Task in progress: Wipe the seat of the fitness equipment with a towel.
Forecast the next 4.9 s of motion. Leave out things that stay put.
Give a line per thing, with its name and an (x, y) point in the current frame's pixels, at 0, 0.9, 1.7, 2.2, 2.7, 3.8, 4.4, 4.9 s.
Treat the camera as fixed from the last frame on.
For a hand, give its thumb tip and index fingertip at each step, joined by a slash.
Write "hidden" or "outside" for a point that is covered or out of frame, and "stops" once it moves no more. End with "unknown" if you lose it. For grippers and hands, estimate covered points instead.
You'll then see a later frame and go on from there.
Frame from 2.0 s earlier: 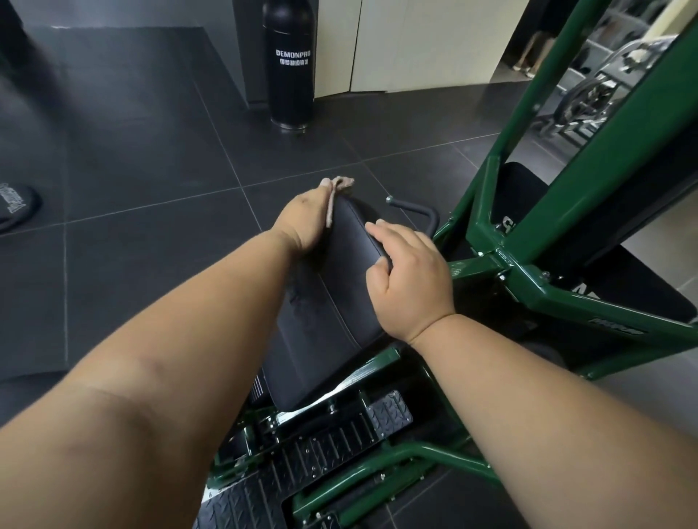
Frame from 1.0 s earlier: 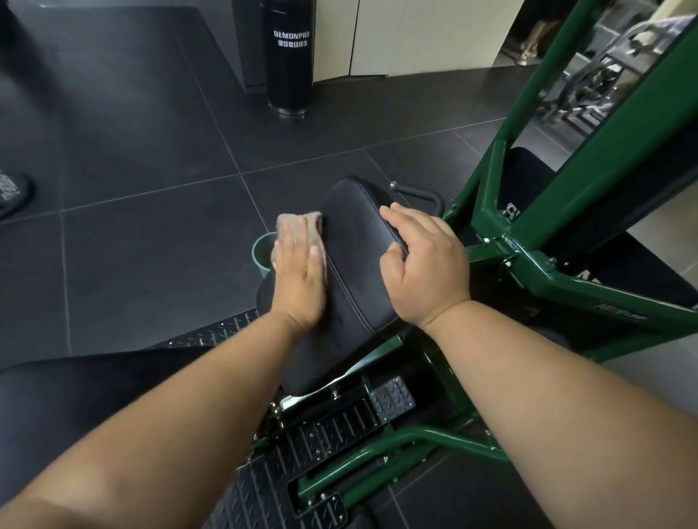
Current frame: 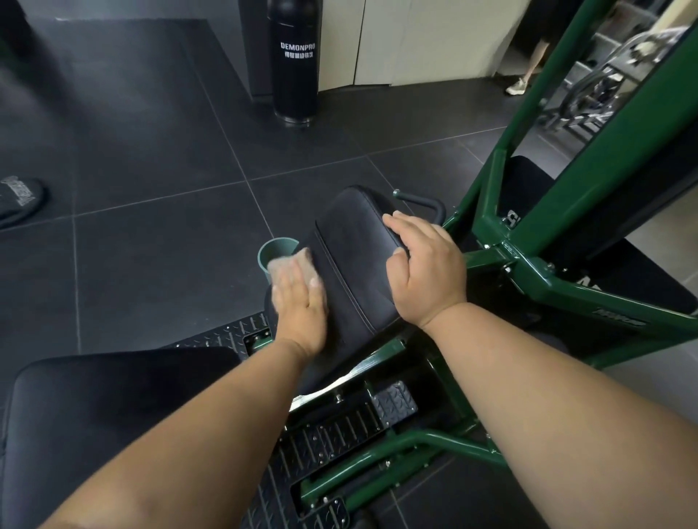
small beige towel: (290, 270) (284, 271) (296, 292) (266, 275) (277, 365) (267, 308) (283, 263) (283, 371)
left hand: (313, 279)/(301, 264) (280, 276)/(282, 258) (313, 314)/(297, 283) (266, 275)/(266, 263) (284, 358)/(283, 357) (298, 243)/(307, 256) (275, 254)/(283, 264) (282, 356)/(307, 364)

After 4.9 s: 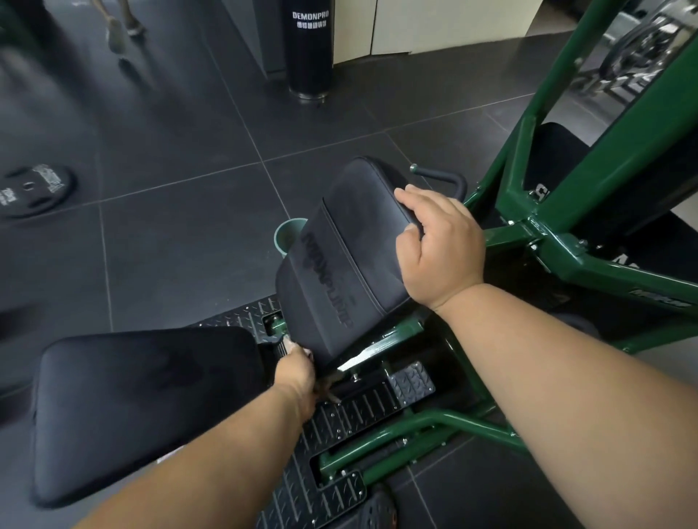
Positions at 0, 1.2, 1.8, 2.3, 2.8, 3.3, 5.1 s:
small beige towel: (294, 351) (391, 324) (431, 246) (384, 207) (380, 204) (361, 219) (364, 224)
left hand: (292, 337)/(318, 344) (371, 336)/(403, 352) (320, 347)/(332, 357) (354, 363)/(336, 302) (350, 358)/(335, 305) (345, 370)/(327, 332) unknown
right hand: (414, 225)/(404, 190) (407, 332)/(394, 330) (432, 253)/(449, 216) (395, 235)/(379, 193) (350, 250)/(346, 222) (328, 268)/(331, 231) (370, 262)/(351, 216)

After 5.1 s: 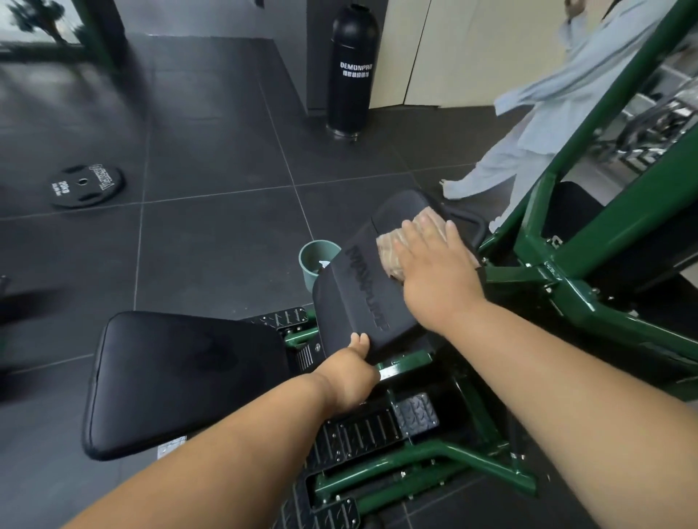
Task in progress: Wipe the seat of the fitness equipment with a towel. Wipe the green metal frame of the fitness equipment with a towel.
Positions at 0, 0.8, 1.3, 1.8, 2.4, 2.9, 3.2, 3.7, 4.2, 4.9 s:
small beige towel: (410, 242) (379, 233) (478, 275) (479, 256) (507, 267) (455, 225) (454, 235) (461, 261) (444, 235) (441, 276)
right hand: (412, 275)/(399, 235) (383, 256)/(376, 221) (492, 308)/(487, 263) (496, 274)/(485, 240) (519, 273)/(500, 254) (459, 248)/(435, 235) (459, 264)/(445, 238) (467, 251)/(454, 256) (440, 234)/(433, 240) (444, 284)/(430, 270)

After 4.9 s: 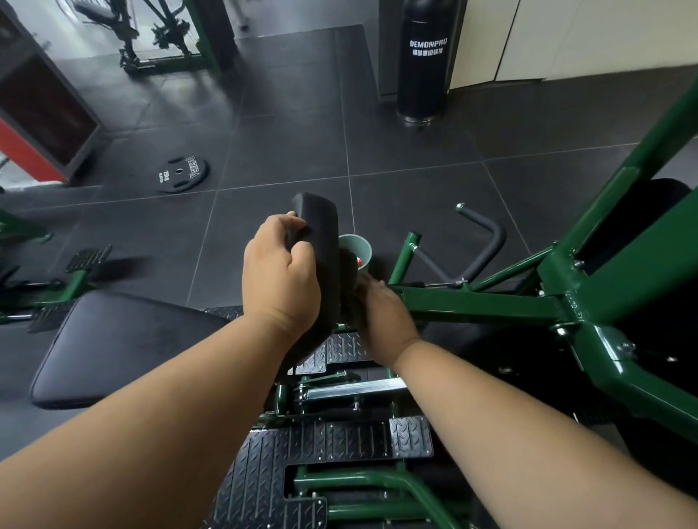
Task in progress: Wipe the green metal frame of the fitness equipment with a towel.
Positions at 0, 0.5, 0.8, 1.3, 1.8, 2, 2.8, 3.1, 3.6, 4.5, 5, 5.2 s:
small beige towel: (359, 297) (365, 291) (426, 256) (371, 293) (361, 281) (380, 281) (375, 296) (354, 320) (345, 321) (363, 302) (314, 363) (335, 353)
right hand: (361, 307)/(345, 288) (390, 307)/(368, 288) (439, 278)/(431, 268) (390, 292)/(369, 282) (378, 279)/(372, 280) (396, 283)/(393, 285) (385, 314)/(377, 302) (372, 345)/(356, 324) (348, 335)/(339, 314) (361, 323)/(357, 306) (328, 322)/(316, 328) (340, 332)/(331, 325)

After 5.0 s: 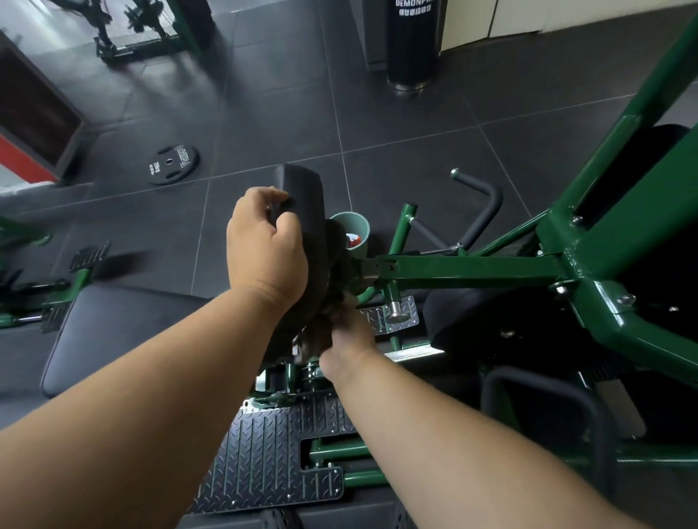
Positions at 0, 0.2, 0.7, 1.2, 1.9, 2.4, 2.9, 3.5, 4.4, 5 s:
small beige towel: (313, 338) (334, 327) (353, 305) (374, 295) (422, 299) (423, 297) (425, 297) (454, 294) (532, 290) (426, 258)
left hand: (281, 219)/(288, 198) (280, 218)/(289, 199) (280, 218)/(288, 198) (279, 218)/(286, 197) (295, 224)/(301, 196) (333, 223)/(328, 235) (354, 247)/(339, 235) (343, 235)/(331, 226) (341, 235)/(333, 230) (343, 237)/(334, 232)
right hand: (324, 297)/(312, 304) (337, 306)/(328, 300) (341, 304)/(348, 292) (406, 281)/(392, 275) (443, 292)/(427, 288) (434, 291)/(425, 280) (435, 282)/(420, 268) (477, 288)/(456, 270) (547, 296)/(537, 273) (418, 271)/(415, 247)

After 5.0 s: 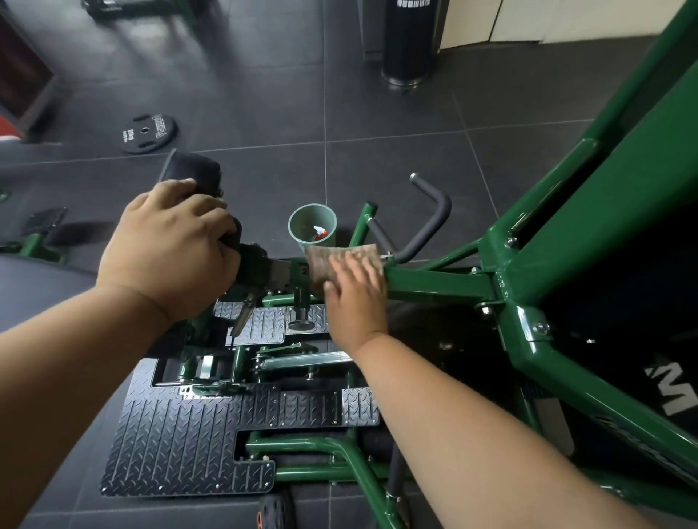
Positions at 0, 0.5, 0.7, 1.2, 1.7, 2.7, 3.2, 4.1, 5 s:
small beige towel: (342, 265) (411, 269) (345, 264) (407, 270) (375, 265) (390, 272) (368, 259) hidden hidden
right hand: (330, 278)/(334, 253) (420, 275)/(425, 259) (347, 267)/(347, 250) (420, 274)/(418, 266) (385, 261)/(384, 265) (386, 246)/(395, 269) (374, 246)/(377, 253) (272, 255)/(269, 252) (272, 263)/(292, 271)

